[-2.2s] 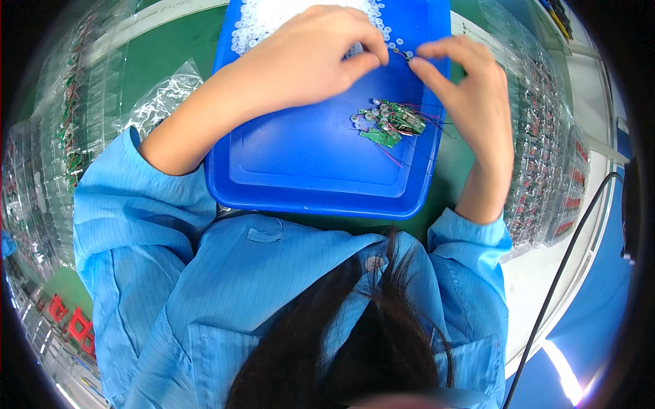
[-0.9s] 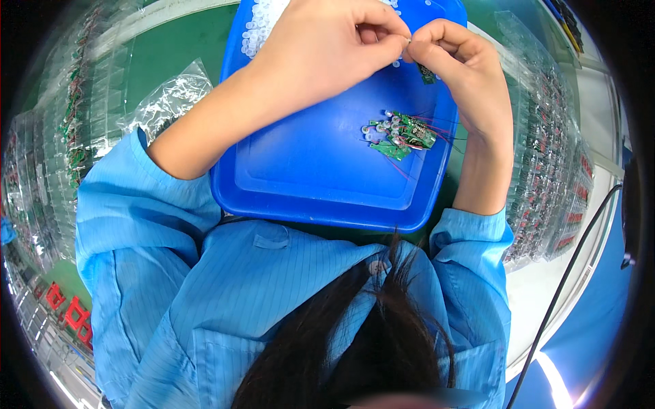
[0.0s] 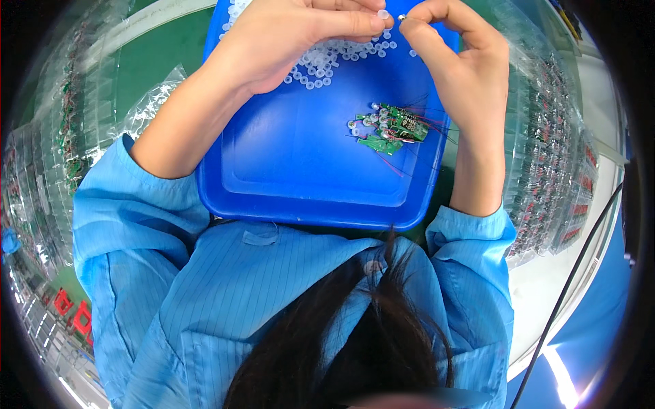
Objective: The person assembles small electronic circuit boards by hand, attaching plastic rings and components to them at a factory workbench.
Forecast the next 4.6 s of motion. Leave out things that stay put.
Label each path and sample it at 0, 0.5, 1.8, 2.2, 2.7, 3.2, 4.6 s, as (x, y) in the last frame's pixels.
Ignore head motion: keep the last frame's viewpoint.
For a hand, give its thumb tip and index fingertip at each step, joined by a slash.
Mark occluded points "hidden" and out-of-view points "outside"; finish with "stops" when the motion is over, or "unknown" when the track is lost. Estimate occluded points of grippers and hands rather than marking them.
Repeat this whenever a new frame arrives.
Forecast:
small green circuit board with wires: (409, 25) (427, 49) (410, 39) (408, 123) hidden hidden hidden
bunch of green circuit boards with plastic rings: (390, 128) (390, 128) (390, 128) (390, 128) (391, 150) (413, 146) (366, 164)
small translucent plastic ring: (383, 14) (394, 20) (392, 33) hidden hidden hidden hidden
left hand: (355, 25)/(362, 12) (377, 29)/(383, 18) (378, 42)/(384, 40) (372, 128)/(416, 67) (370, 116)/(416, 88) (385, 130)/(387, 112) (361, 115)/(392, 116)
right hand: (410, 29)/(416, 31) (406, 34)/(412, 31) (399, 40)/(404, 34) (406, 119)/(414, 99) (403, 121)/(411, 112) (472, 88)/(472, 84) (419, 143)/(396, 134)

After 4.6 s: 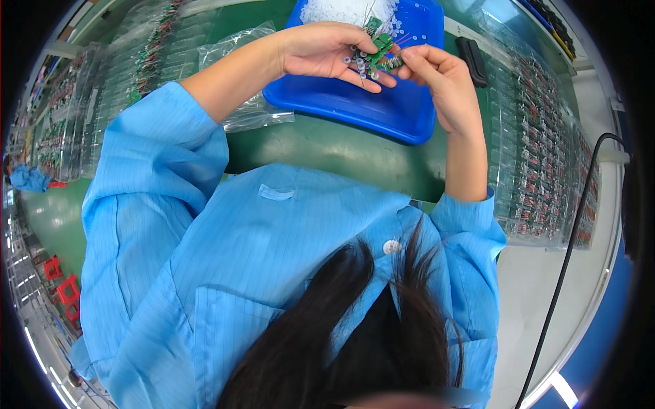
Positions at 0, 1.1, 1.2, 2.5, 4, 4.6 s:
bunch of green circuit boards with plastic rings: (375, 53) (156, 167) (157, 166) (161, 160) hidden hidden
bunch of green circuit boards with wires: hidden hidden hidden hidden (472, 39) outside
left hand: (374, 47)/(395, 58) (146, 178)/(156, 162) (146, 177)/(156, 161) (153, 159)/(155, 156) (376, 92)/(394, 84) (374, 5)/(362, 10)
right hand: (406, 55)/(395, 58) (466, 87)/(460, 85) (466, 88)/(460, 86) (490, 157)/(490, 156) (482, 56)/(481, 47) (384, 6)/(387, 4)

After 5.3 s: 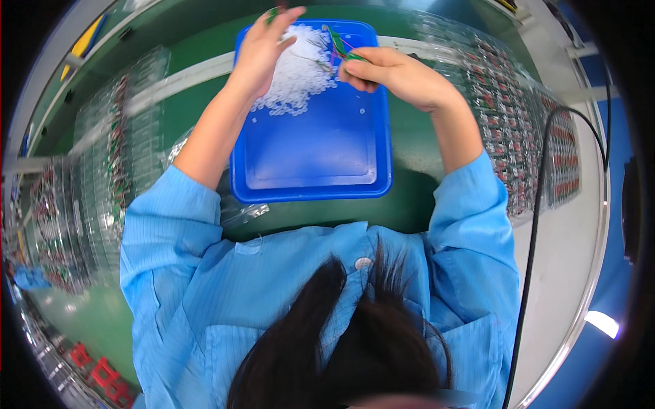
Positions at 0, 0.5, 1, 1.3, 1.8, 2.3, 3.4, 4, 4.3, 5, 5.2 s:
bunch of green circuit boards with wires: (342, 48) (339, 61) (340, 52) (301, 51) (329, 61) (359, 73) (349, 70) stops
small green circuit board with wires: hidden hidden hidden hidden hidden (404, 88) (342, 60) (355, 74) (364, 71) (355, 58) (355, 61)
left hand: (282, 13)/(296, 10) (338, 70)/(342, 71) (340, 41)/(351, 34) (305, 37)/(309, 34) (340, 39)/(349, 24) (352, 74)/(368, 52) (331, 60)/(338, 67) (341, 65)/(343, 69) (328, 60)/(338, 57) (328, 59)/(338, 55) (335, 61)/(340, 55)
right hand: (341, 66)/(341, 84) (358, 61)/(365, 71) (352, 34)/(341, 36) (344, 46)/(344, 38) (362, 69)/(357, 58) (411, 96)/(408, 92) (356, 58)/(348, 56) (349, 63)/(350, 66) (357, 59)/(358, 61) (346, 57)/(349, 54) (348, 57)/(351, 54)

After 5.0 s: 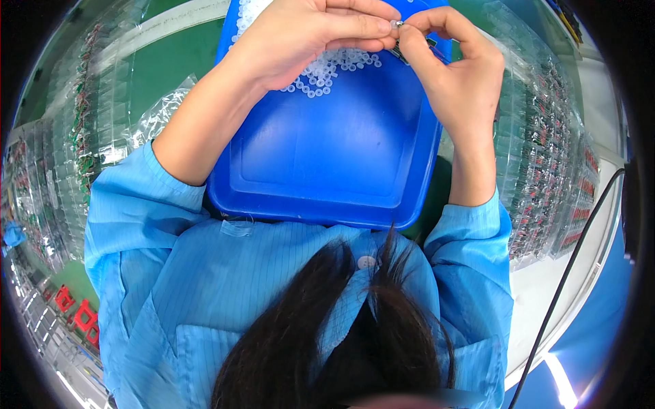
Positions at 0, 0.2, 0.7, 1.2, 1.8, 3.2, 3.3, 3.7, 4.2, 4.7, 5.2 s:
small green circuit board with wires: (428, 44) (426, 48) (423, 40) (440, 49) (376, 152) (367, 153) stops
small green circuit board with wires: hidden hidden hidden hidden hidden (389, 30) (393, 33) (420, 49) (422, 41) (422, 45) (414, 28)
small translucent plastic ring: (394, 24) (397, 25) (395, 21) (390, 22) (351, 129) stops
small translucent plastic ring: hidden hidden hidden hidden hidden hidden hidden (377, 15) (388, 23) (393, 20) (392, 17)
left hand: (377, 25)/(392, 23) (388, 31)/(395, 24) (386, 25)/(395, 20) (387, 36)/(396, 28) (364, 68)/(365, 63) (377, 32)/(380, 37) (382, 37)/(382, 42) (376, 20)/(384, 15) (375, 27)/(388, 23) (382, 28)/(388, 24) (385, 26)/(393, 21)
right hand: (406, 30)/(412, 28) (409, 32)/(414, 30) (404, 30)/(413, 21) (403, 28)/(414, 22) (360, 135)/(364, 123) (395, 32)/(393, 26) (399, 35)/(398, 30) (421, 28)/(423, 30) (401, 27)/(407, 25) (403, 33)/(409, 26) (402, 26)/(407, 17)

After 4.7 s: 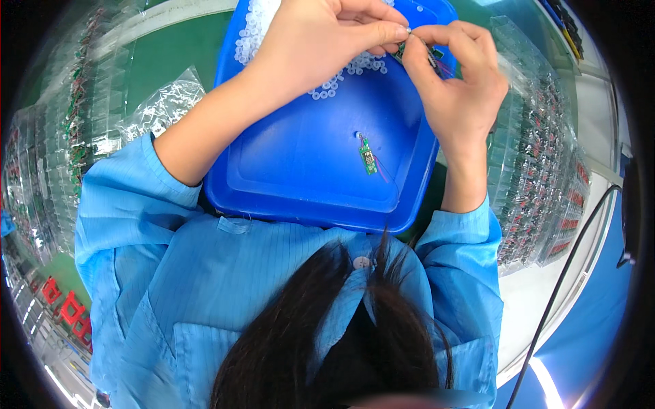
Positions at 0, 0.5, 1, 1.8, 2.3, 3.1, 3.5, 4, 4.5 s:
small green circuit board with wires: (434, 57) (427, 40) (382, 136) (390, 150) stops
small green circuit board with wires: hidden hidden hidden (413, 46) (417, 39) (424, 48) (426, 47) (436, 46) (427, 50)
small translucent plastic ring: (408, 31) (408, 27) (369, 129) (368, 136) stops
left hand: (394, 36)/(399, 32) (397, 34)/(404, 30) (383, 70)/(386, 67) (388, 52)/(396, 53) (390, 38)/(396, 39) (379, 31)/(383, 34) (397, 41)/(395, 34) (383, 22)/(398, 25) (394, 31)/(402, 31)
right hand: (414, 42)/(420, 36) (413, 35)/(418, 26) (383, 131)/(387, 123) (421, 41)/(426, 34) (424, 46)/(429, 40) (401, 39)/(405, 22) (414, 41)/(418, 35) (412, 36)/(419, 41) (412, 34)/(416, 33)

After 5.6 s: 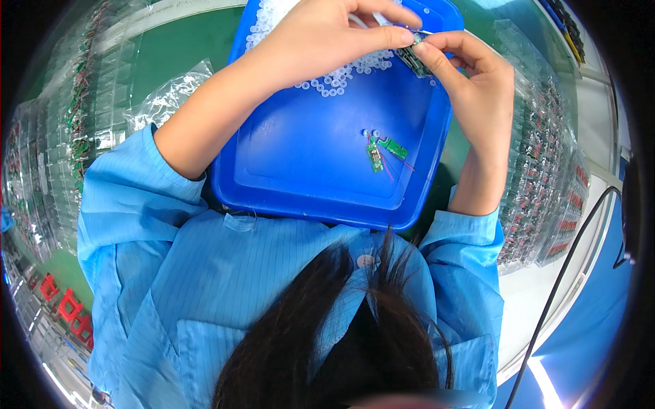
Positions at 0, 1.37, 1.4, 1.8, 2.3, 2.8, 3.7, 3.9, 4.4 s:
small green circuit board with wires: (424, 41) (401, 134) stops
small green circuit board with wires: hidden (424, 48) (424, 49) (417, 45) (412, 63) (424, 50) (434, 53) stops
small translucent plastic ring: (417, 37) (378, 130) stops
left hand: (407, 43)/(414, 34) (393, 27)/(398, 30) (394, 27)/(400, 31) (378, 26)/(381, 37) (393, 36)/(396, 41) (400, 46)/(404, 44) (398, 54)/(419, 42) (401, 38)/(411, 30) (394, 39)/(402, 28)
right hand: (418, 49)/(423, 44) (433, 32)/(405, 26) (433, 33)/(405, 27) (395, 42)/(407, 23) (415, 40)/(405, 35) (417, 39)/(425, 39) (415, 39)/(419, 38) (419, 37)/(423, 34) (417, 38)/(423, 32)

